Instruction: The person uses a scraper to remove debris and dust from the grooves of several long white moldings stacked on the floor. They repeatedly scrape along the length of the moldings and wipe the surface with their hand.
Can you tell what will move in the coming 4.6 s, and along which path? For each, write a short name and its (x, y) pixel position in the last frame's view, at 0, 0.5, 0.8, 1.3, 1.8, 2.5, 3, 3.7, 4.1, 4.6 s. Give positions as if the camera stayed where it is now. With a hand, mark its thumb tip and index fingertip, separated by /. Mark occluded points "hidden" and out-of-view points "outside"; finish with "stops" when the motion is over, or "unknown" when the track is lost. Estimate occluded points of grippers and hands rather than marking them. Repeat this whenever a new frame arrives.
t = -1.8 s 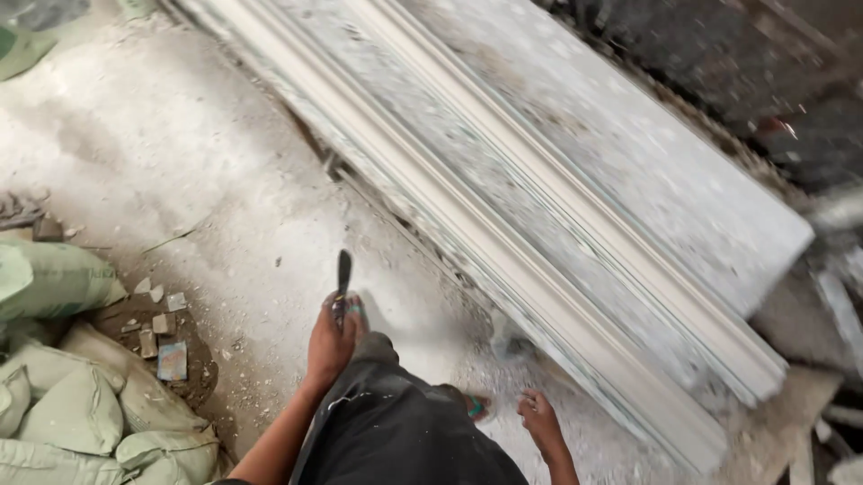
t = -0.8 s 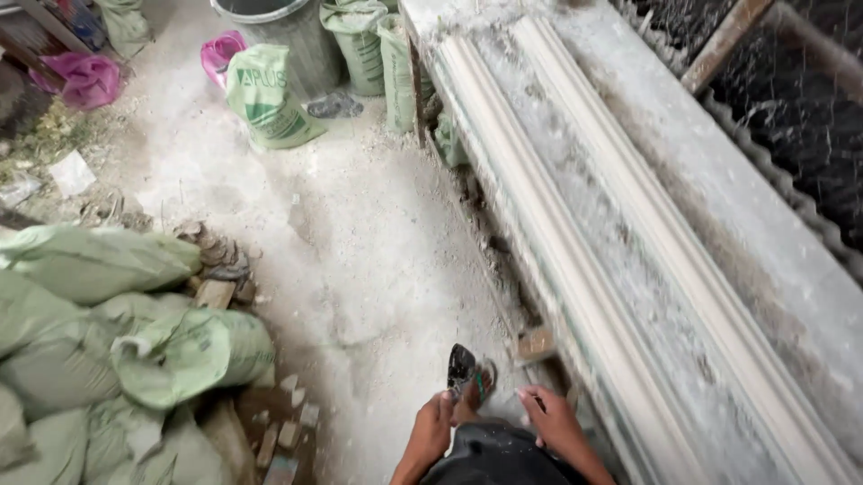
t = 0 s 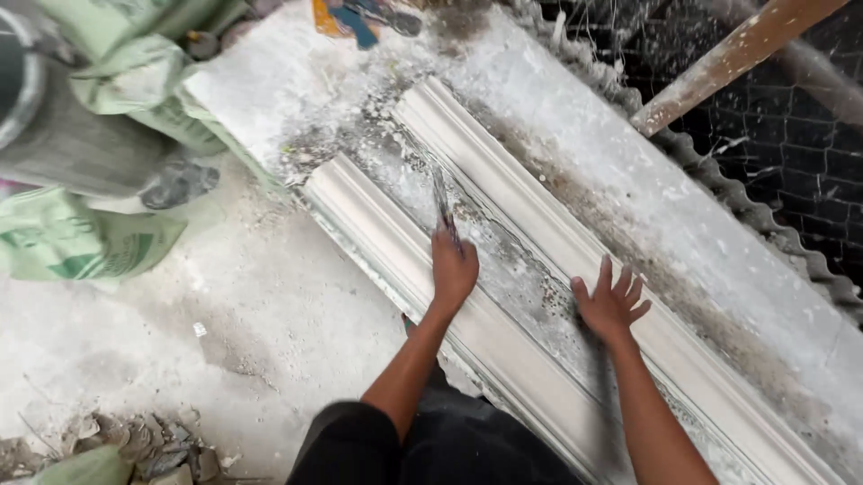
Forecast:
metal scraper with purple and yellow handle: (445, 216) (413, 125) (412, 129) (385, 114) (419, 167) (488, 209) (544, 276) (593, 306) (739, 445) (735, 460)
left hand: (466, 245)/(442, 218) (429, 155)/(416, 140) (431, 166)/(419, 149) (395, 133)/(392, 130) (404, 174)/(404, 170) (464, 214)/(478, 219) (527, 275)/(521, 276) (569, 306)/(570, 303) (706, 438)/(709, 440) (711, 462)/(697, 449)
right hand: (571, 282)/(605, 259) (574, 268)/(608, 250) (572, 270)/(607, 252) (571, 269)/(604, 250) (564, 312)/(602, 298) (509, 355)/(565, 373) (503, 358)/(560, 382) (521, 352)/(592, 379) outside outside

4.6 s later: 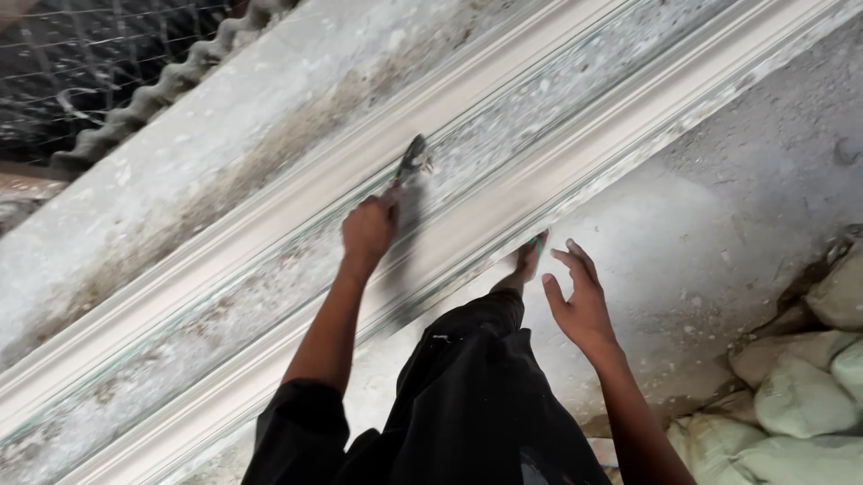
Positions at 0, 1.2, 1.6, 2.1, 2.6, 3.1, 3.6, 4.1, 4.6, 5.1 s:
metal scraper with purple and yellow handle: (399, 178) outside (737, 33) outside outside outside outside outside outside (786, 77)
left hand: (394, 207)/(385, 213) (770, 26)/(771, 12) (739, 55)/(739, 44) outside outside outside outside outside outside (818, 94)/(781, 94)
right hand: (546, 277)/(556, 250) outside outside outside outside outside outside outside outside outside

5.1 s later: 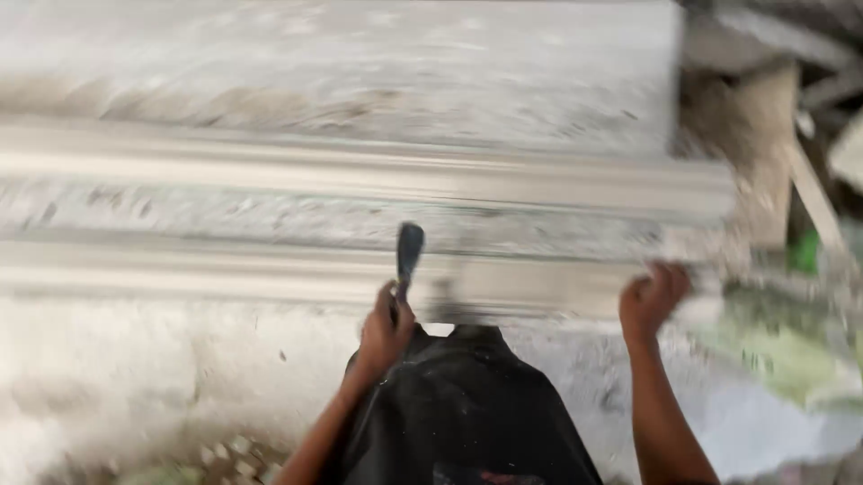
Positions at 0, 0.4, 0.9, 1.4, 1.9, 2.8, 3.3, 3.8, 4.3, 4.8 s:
metal scraper with purple and yellow handle: (405, 273) (278, 348) (45, 341) outside outside outside outside (86, 81) (234, 109) (410, 158)
left hand: (404, 304)/(393, 283) (288, 361)/(285, 354) (56, 342)/(78, 335) outside outside outside outside (72, 84)/(99, 75) (224, 121)/(236, 115) (402, 167)/(414, 155)
right hand: (648, 278)/(650, 263) (427, 260)/(433, 254) (63, 363)/(38, 324) outside outside outside outside outside (236, 279)/(267, 270) (371, 298)/(393, 286)

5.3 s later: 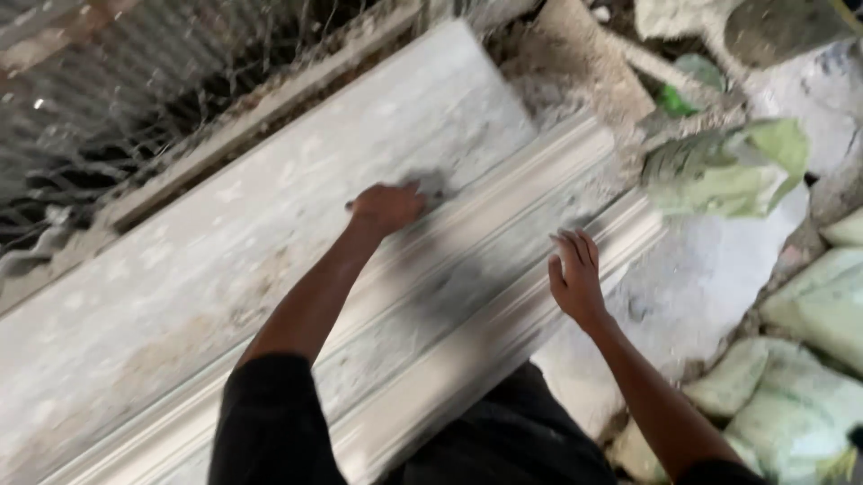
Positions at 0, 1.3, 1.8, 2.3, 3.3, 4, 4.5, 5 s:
metal scraper with purple and yellow handle: (409, 197) (468, 95) (480, 199) (442, 449) outside outside outside outside
left hand: (425, 211)/(416, 195) (480, 90)/(459, 109) (497, 213)/(484, 211) (451, 461)/(447, 446) outside outside outside outside
right hand: (554, 256)/(553, 238) (611, 159)/(608, 139) (582, 151)/(575, 136) (459, 312)/(448, 300) outside outside outside outside

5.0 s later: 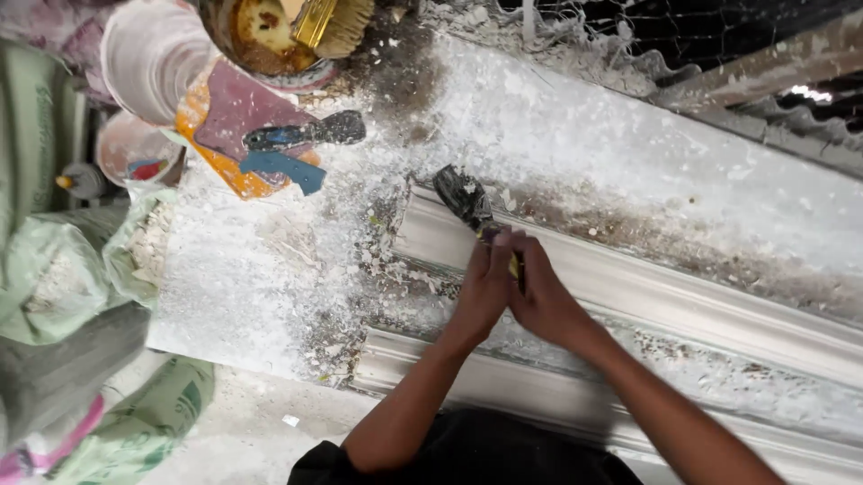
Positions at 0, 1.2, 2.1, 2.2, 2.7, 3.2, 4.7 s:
metal scraper with purple and yellow handle: (483, 224) (504, 225) (727, 289) (765, 298) outside outside outside
left hand: (500, 238)/(515, 232) (483, 219)/(500, 216) (718, 279)/(722, 277) (757, 289)/(766, 285) outside outside outside
right hand: (502, 281)/(503, 244) (695, 389)/(717, 369) (693, 398)/(723, 378) (714, 429)/(741, 405) outside outside outside

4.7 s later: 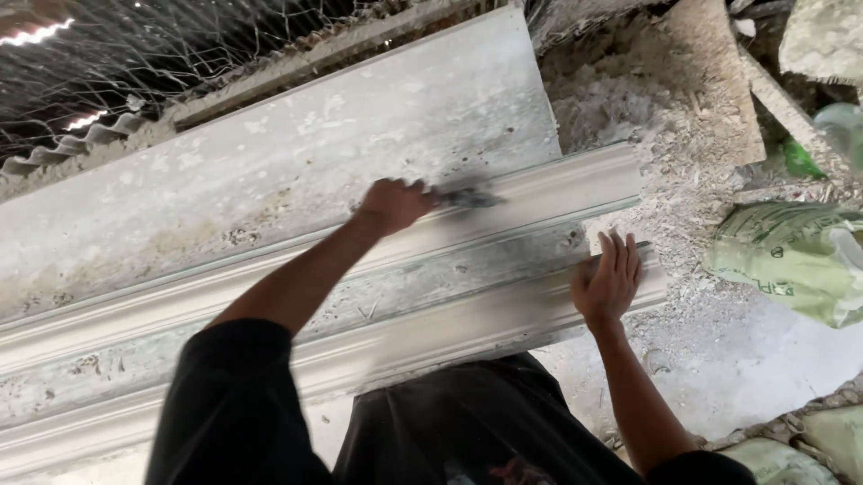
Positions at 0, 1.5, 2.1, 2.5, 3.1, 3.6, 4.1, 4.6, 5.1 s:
metal scraper with purple and yellow handle: (438, 199) (536, 116) (482, 129) (340, 336) outside outside outside outside outside
left hand: (418, 206)/(430, 189) (536, 110)/(505, 122) (465, 144)/(475, 127) (351, 368)/(329, 352) outside outside outside outside outside
right hand: (589, 260)/(605, 233) (627, 262)/(630, 246) (612, 249)/(614, 231) (600, 242)/(600, 228) (284, 414)/(273, 410) (170, 482)/(175, 468) outside outside outside

